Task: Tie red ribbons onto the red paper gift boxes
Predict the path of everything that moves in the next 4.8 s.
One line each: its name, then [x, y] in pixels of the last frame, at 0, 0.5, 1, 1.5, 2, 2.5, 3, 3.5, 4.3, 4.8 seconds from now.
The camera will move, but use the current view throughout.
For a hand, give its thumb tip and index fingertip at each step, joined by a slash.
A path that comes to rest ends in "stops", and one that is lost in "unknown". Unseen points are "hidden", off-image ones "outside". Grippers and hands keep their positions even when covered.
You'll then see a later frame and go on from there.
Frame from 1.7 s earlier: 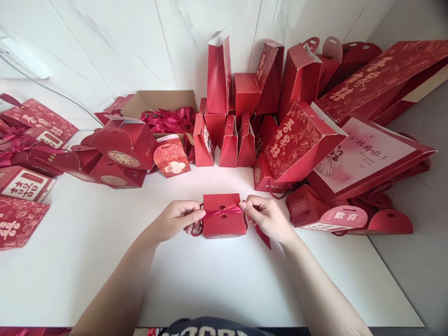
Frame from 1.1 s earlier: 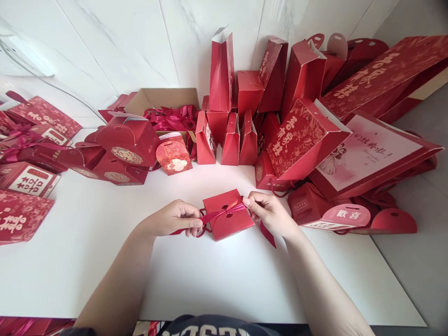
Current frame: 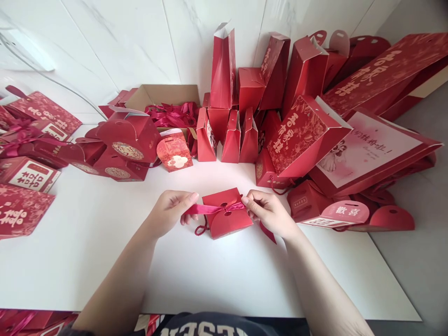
small red gift box with gold emblem: [227, 213] [227, 212] [230, 213] [230, 211] [224, 215] [227, 213] [230, 215] [233, 222] [230, 208] [230, 208]
red satin ribbon: [224, 208] [226, 209] [228, 210] [227, 207] [225, 209] [226, 207] [229, 213] [231, 215] [230, 205] [229, 205]
left hand: [197, 195]/[194, 218] [217, 213]/[201, 228] [216, 214]/[197, 224] [216, 209]/[205, 224] [208, 204]/[196, 221] [209, 208]/[195, 221] [208, 214]/[203, 228] [209, 214]/[201, 228] [210, 208]/[200, 221] [215, 211]/[203, 225]
right hand: [243, 198]/[253, 212] [239, 204]/[246, 210] [241, 201]/[245, 206] [245, 199]/[250, 205] [241, 202]/[245, 208] [244, 199]/[248, 205] [247, 201]/[254, 204] [249, 203]/[258, 209] [249, 195]/[258, 205] [246, 201]/[252, 206]

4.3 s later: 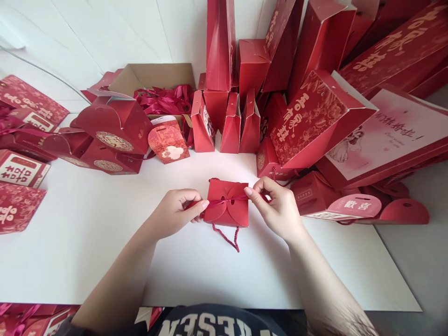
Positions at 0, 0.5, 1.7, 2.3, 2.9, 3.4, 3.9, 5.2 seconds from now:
small red gift box with gold emblem: [227, 203] [227, 203] [224, 203] [227, 214] [223, 210] [223, 211] [222, 213] [228, 210]
left hand: [206, 203]/[196, 217] [211, 206]/[199, 222] [205, 198]/[193, 211] [201, 220]/[201, 225] [219, 183]/[225, 186] [219, 188]/[226, 193] [195, 224]/[196, 222] [210, 202]/[212, 203]
right hand: [248, 189]/[258, 199] [246, 196]/[252, 201] [241, 195]/[253, 204] [240, 198]/[250, 204] [239, 193]/[248, 199] [240, 194]/[248, 200] [239, 196]/[248, 201] [244, 194]/[254, 201]

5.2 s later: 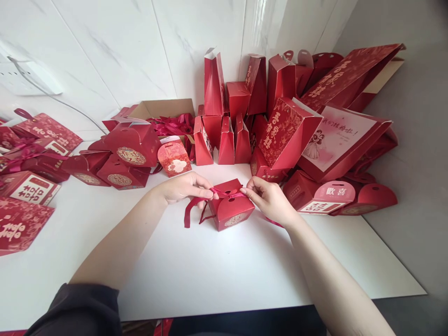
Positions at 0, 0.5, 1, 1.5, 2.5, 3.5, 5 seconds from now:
left hand: [215, 196]/[217, 199] [221, 181]/[224, 184] [216, 189]/[212, 186] [220, 194]/[216, 193] [218, 190]/[213, 197] [209, 196]/[195, 200] [206, 208]/[202, 213]

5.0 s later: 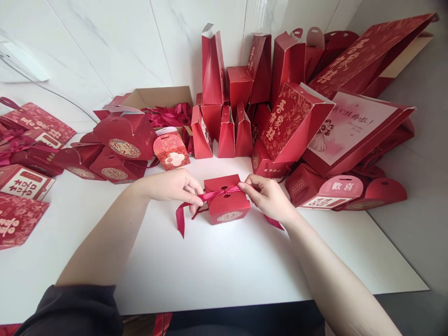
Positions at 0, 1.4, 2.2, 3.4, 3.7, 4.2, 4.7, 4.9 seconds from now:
small red gift box with gold emblem: [227, 200] [223, 201] [225, 204] [228, 200] [227, 201] [216, 201] [217, 202] [221, 202]
left hand: [204, 204]/[200, 209] [222, 186]/[223, 190] [225, 196]/[219, 196] [212, 171]/[207, 185] [212, 189]/[199, 199] [212, 185]/[210, 195] [213, 179]/[213, 188] [214, 180]/[215, 188]
right hand: [239, 184]/[250, 197] [239, 191]/[234, 192] [230, 190]/[217, 184] [246, 181]/[248, 183] [249, 180]/[251, 191] [238, 196]/[244, 203] [229, 201]/[235, 202] [239, 187]/[244, 194]

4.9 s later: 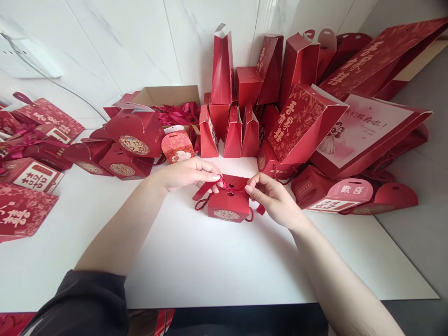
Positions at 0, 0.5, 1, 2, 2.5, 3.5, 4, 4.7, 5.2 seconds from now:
left hand: [222, 178]/[223, 186] [229, 184]/[228, 192] [233, 192]/[228, 199] [232, 193]/[237, 190] [233, 201]/[236, 194] [236, 190]/[228, 189] [238, 184]/[229, 190] [237, 182]/[227, 190] [236, 186]/[226, 187]
right hand: [247, 186]/[251, 193] [250, 180]/[255, 187] [249, 181]/[254, 189] [245, 191]/[236, 189] [240, 191]/[227, 191] [243, 189]/[241, 195] [236, 191]/[234, 190] [237, 190]/[237, 190] [240, 193]/[231, 198]

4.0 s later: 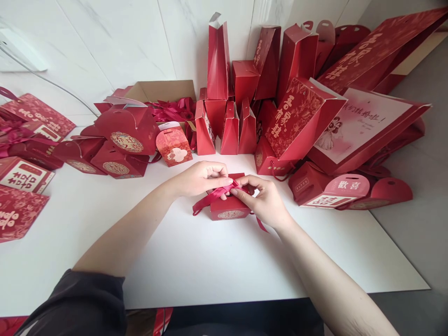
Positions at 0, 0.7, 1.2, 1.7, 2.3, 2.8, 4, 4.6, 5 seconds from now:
small red gift box with gold emblem: [230, 199] [229, 198] [228, 199] [225, 198] [220, 201] [218, 201] stops
red satin ribbon: [227, 189] [223, 190] [222, 190] [227, 186] [230, 195] [223, 195] [219, 194] stops
left hand: [235, 181]/[226, 187] [234, 180]/[224, 188] [233, 183]/[223, 185] [225, 189]/[228, 189] [214, 185]/[222, 188] [210, 187]/[210, 188] [196, 189]/[193, 197] [195, 187]/[195, 193] [207, 193]/[212, 183]
right hand: [233, 188]/[232, 188] [234, 187]/[234, 187] [237, 191]/[228, 196] [238, 189]/[234, 190] [236, 190]/[234, 196] [217, 187]/[218, 191] [225, 188]/[229, 196] [232, 184]/[236, 191] [230, 182]/[230, 186]

